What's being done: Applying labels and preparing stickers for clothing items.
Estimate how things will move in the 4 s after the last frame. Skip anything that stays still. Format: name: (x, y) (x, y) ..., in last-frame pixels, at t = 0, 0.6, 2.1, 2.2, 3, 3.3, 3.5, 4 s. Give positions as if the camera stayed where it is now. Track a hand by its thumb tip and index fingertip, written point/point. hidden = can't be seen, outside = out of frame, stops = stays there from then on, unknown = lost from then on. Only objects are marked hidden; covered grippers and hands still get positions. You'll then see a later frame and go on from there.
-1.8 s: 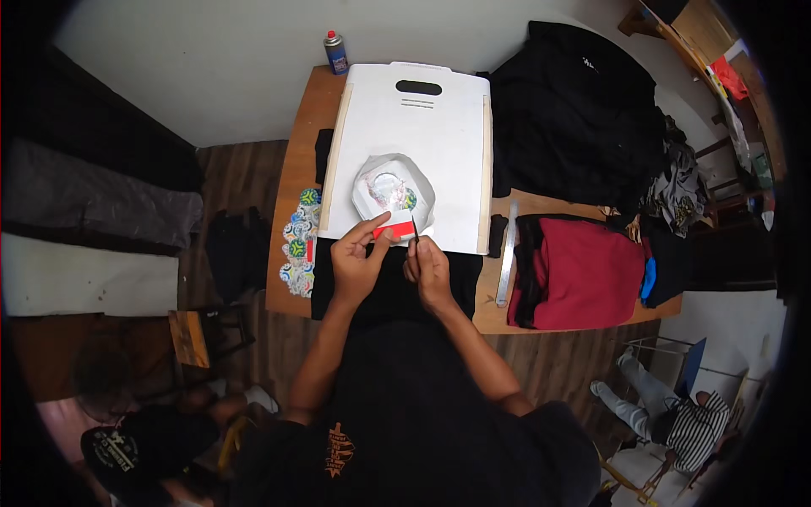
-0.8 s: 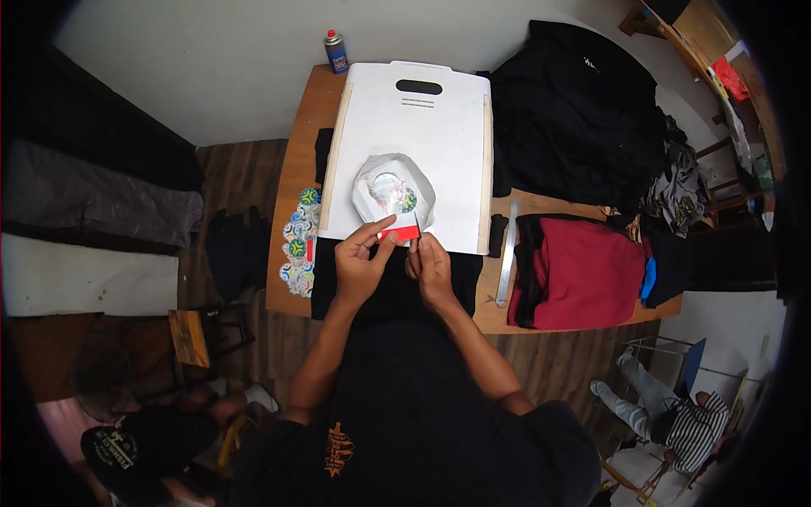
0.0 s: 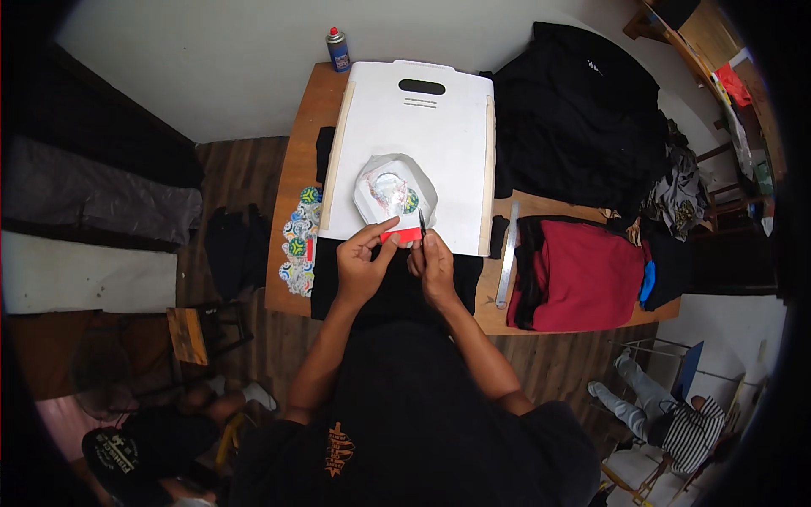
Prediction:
red and white flag patch: (402, 231) (395, 229) (380, 220) (381, 221) (397, 247) (405, 251) (409, 260) (411, 258)
left hand: (391, 235)/(391, 215) (384, 233)/(385, 213) (373, 218)/(358, 192) (372, 219)/(359, 193) (387, 248)/(389, 244) (392, 256)/(396, 252) (398, 265)/(404, 262) (399, 263)/(406, 258)
right hand: (427, 230)/(407, 244) (419, 226)/(401, 239) (411, 219)/(408, 213) (412, 218)/(412, 210) (417, 230)/(420, 214) (428, 221)/(426, 218) (430, 220)/(420, 226) (428, 221)/(420, 227)

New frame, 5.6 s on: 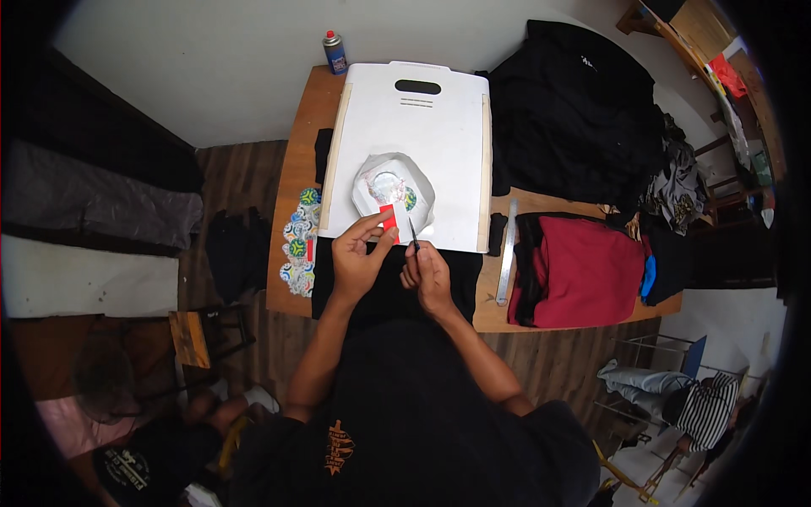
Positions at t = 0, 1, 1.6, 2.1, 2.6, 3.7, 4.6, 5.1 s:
left hand: (389, 229)/(385, 208) (393, 234)/(390, 212) (393, 241)/(389, 217) (396, 241)/(394, 218) (403, 240)/(401, 217) (397, 229)/(392, 206) (392, 226)/(386, 201) (394, 225)/(388, 200)

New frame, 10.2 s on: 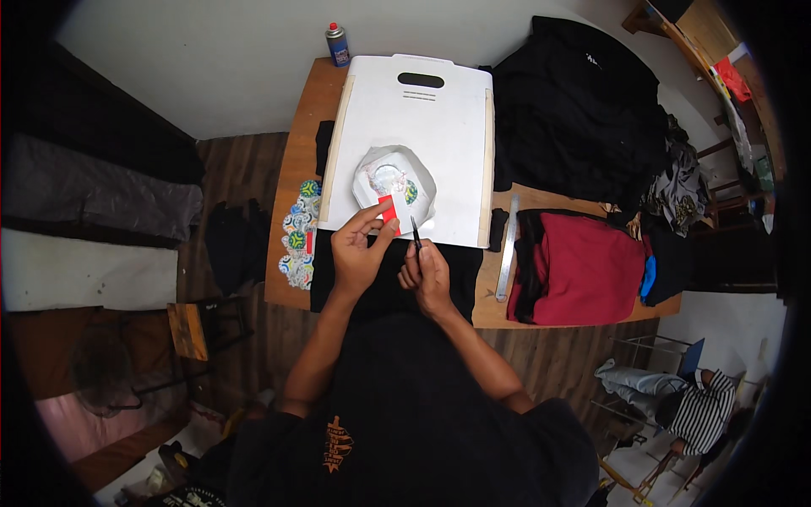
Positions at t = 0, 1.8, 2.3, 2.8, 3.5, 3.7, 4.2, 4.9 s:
red and white flag patch: (395, 214) (398, 217) (404, 219) (425, 224) (319, 248) (327, 273) (336, 279) (336, 279)
dark thread snips: hidden hidden (421, 233) (439, 234) (468, 256) (466, 261) (463, 273) (458, 289)
left hand: (391, 219)/(386, 195) (393, 223)/(389, 198) (399, 226)/(395, 201) (418, 232)/(415, 209) (313, 249)/(304, 243) (320, 270)/(317, 261) (327, 257)/(320, 243) (316, 248)/(302, 232)

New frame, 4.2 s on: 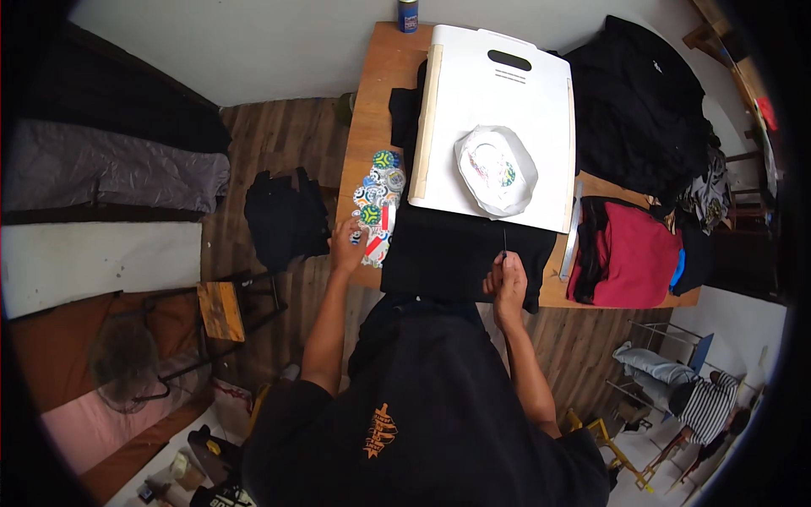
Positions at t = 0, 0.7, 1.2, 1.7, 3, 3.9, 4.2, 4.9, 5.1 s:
dark thread snips: (508, 248) (502, 264) (493, 252) (524, 244) (485, 211) (465, 228) stops
CAMPING lettering patch: hidden (357, 219) (355, 218) (334, 225) (425, 208) (429, 209) (431, 212) stops
left hand: (363, 228)/(356, 214) (350, 218)/(336, 202) (350, 220)/(336, 203) (325, 218)/(320, 214) (421, 205)/(412, 187) (433, 203)/(439, 190) (434, 205)/(436, 192) (438, 209)/(437, 200) (438, 210)/(436, 201)

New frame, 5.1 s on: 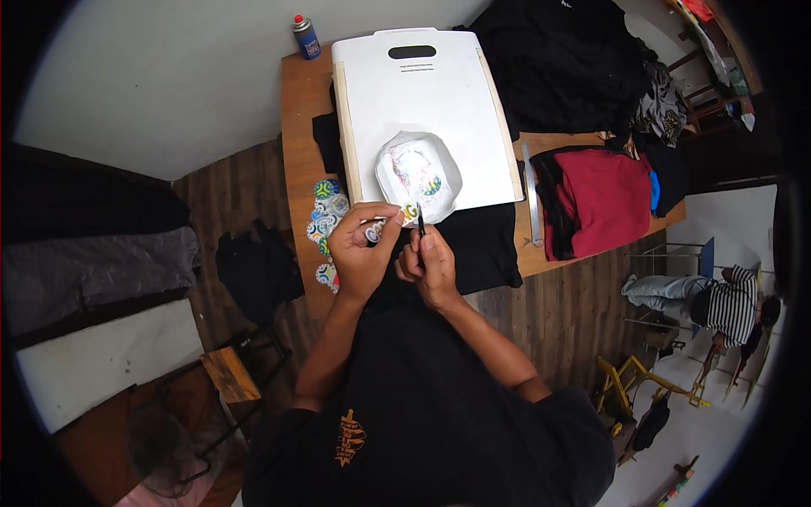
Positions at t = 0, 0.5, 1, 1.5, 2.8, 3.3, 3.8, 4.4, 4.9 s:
left hand: (393, 214)/(388, 206) (394, 213)/(390, 205) (394, 213)/(390, 205) (396, 213)/(391, 205) (392, 212)/(386, 187) unknown

